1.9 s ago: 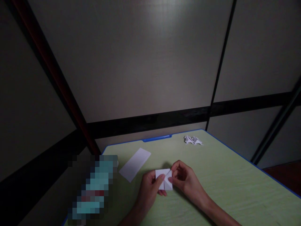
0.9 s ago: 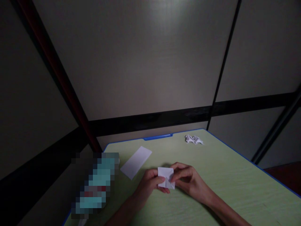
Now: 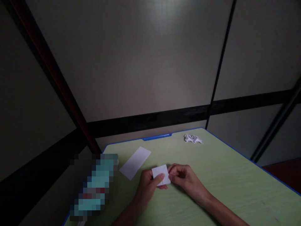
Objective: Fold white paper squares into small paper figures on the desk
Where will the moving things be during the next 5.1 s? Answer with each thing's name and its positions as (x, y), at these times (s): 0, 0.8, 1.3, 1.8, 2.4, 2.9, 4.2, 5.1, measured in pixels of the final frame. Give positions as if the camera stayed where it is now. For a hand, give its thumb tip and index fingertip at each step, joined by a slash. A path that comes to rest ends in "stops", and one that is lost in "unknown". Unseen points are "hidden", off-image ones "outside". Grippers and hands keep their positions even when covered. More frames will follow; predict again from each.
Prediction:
folded white paper square: (161, 176) (161, 176) (161, 177) (162, 178) (161, 175) (160, 175) (162, 180) (162, 185)
left hand: (166, 174)/(168, 177) (167, 175)/(168, 179) (167, 178)/(168, 181) (169, 178)/(169, 181) (166, 175)/(167, 179) (166, 176)/(167, 179) (170, 181)/(171, 186) (169, 185)/(174, 190)
right hand: (169, 177)/(171, 181) (167, 177)/(168, 177) (168, 177)/(170, 182) (166, 178)/(172, 182) (168, 175)/(170, 179) (168, 179)/(169, 180) (168, 179)/(173, 185) (169, 186)/(172, 193)

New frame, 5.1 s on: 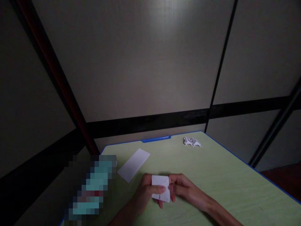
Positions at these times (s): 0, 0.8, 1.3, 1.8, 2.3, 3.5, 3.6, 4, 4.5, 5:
folded white paper square: (161, 188) (160, 177) (163, 184) (166, 186) (166, 188) (164, 189) (164, 189) (164, 190) (166, 196) (162, 180)
left hand: (168, 189)/(172, 194) (163, 175)/(165, 179) (166, 180)/(164, 186) (168, 183)/(166, 188) (169, 183)/(168, 189) (169, 183)/(166, 189) (169, 184)/(166, 187) (167, 185)/(165, 186) (171, 191)/(169, 192) (165, 180)/(165, 183)
right hand: (167, 189)/(170, 197) (167, 177)/(167, 174) (169, 182)/(165, 186) (167, 176)/(170, 181) (166, 177)/(169, 181) (166, 178)/(169, 187) (167, 178)/(168, 187) (167, 177)/(172, 187) (167, 180)/(174, 193) (166, 178)/(173, 188)

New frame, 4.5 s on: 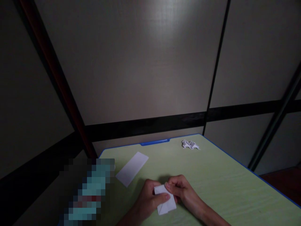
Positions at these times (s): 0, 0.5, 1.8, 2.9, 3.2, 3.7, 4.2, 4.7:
folded white paper square: (165, 199) (161, 183) (165, 188) (164, 188) (161, 184) (161, 183) (159, 184) (159, 185)
left hand: (169, 194)/(167, 195) (164, 182)/(163, 186) (168, 191)/(167, 193) (165, 188)/(168, 190) (165, 182)/(165, 186) (167, 182)/(167, 187) (165, 180)/(166, 187) (165, 182)/(166, 190)
right hand: (165, 182)/(173, 196) (165, 181)/(172, 191) (167, 183)/(169, 182) (169, 189)/(167, 192) (168, 184)/(169, 183) (167, 182)/(171, 188) (168, 186)/(169, 189) (163, 189)/(168, 188)

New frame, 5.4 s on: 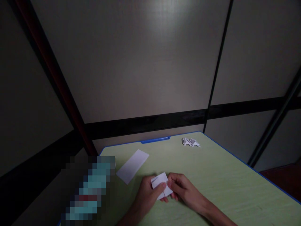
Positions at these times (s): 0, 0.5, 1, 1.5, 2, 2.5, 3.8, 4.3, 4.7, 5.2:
left hand: (168, 182)/(168, 188) (168, 183)/(169, 188) (165, 183)/(169, 185) (166, 179)/(166, 185) (167, 181)/(169, 188) (166, 180)/(169, 182) (166, 181)/(168, 186) stops
right hand: (166, 180)/(169, 191) (167, 181)/(172, 189) (168, 178)/(172, 187) (165, 184)/(170, 195) (167, 176)/(173, 184) (166, 179)/(172, 176) (165, 184)/(172, 180) (166, 182)/(170, 182) (166, 183)/(167, 188) (168, 184)/(168, 189)

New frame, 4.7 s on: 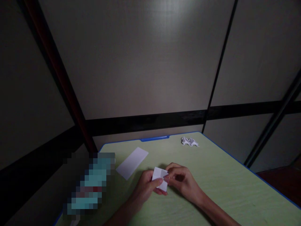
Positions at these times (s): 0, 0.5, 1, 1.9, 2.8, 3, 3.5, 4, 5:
left hand: (165, 180)/(168, 179) (163, 179)/(167, 181) (165, 179)/(168, 184) (164, 175)/(166, 178) (166, 178)/(166, 183) (166, 179)/(166, 184) (166, 181)/(168, 187) (166, 179)/(168, 182) (165, 179)/(167, 181)
right hand: (165, 179)/(166, 184) (167, 180)/(167, 185) (166, 182)/(167, 186) (167, 177)/(171, 180) (165, 180)/(170, 181) (167, 179)/(172, 181) (166, 182)/(175, 175) stops

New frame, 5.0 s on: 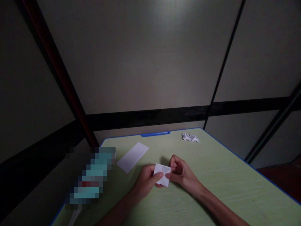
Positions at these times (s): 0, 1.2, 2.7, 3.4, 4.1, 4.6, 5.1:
left hand: (165, 173)/(167, 175) (166, 175)/(166, 179) (165, 173)/(165, 180) (166, 174)/(166, 176) (164, 169)/(162, 173) (165, 169)/(167, 174) (163, 170)/(163, 170)
right hand: (166, 176)/(173, 169) (165, 170)/(166, 173) (165, 173)/(169, 176) (167, 170)/(169, 176) (163, 173)/(169, 176) (165, 169)/(171, 176) (165, 165)/(168, 169)

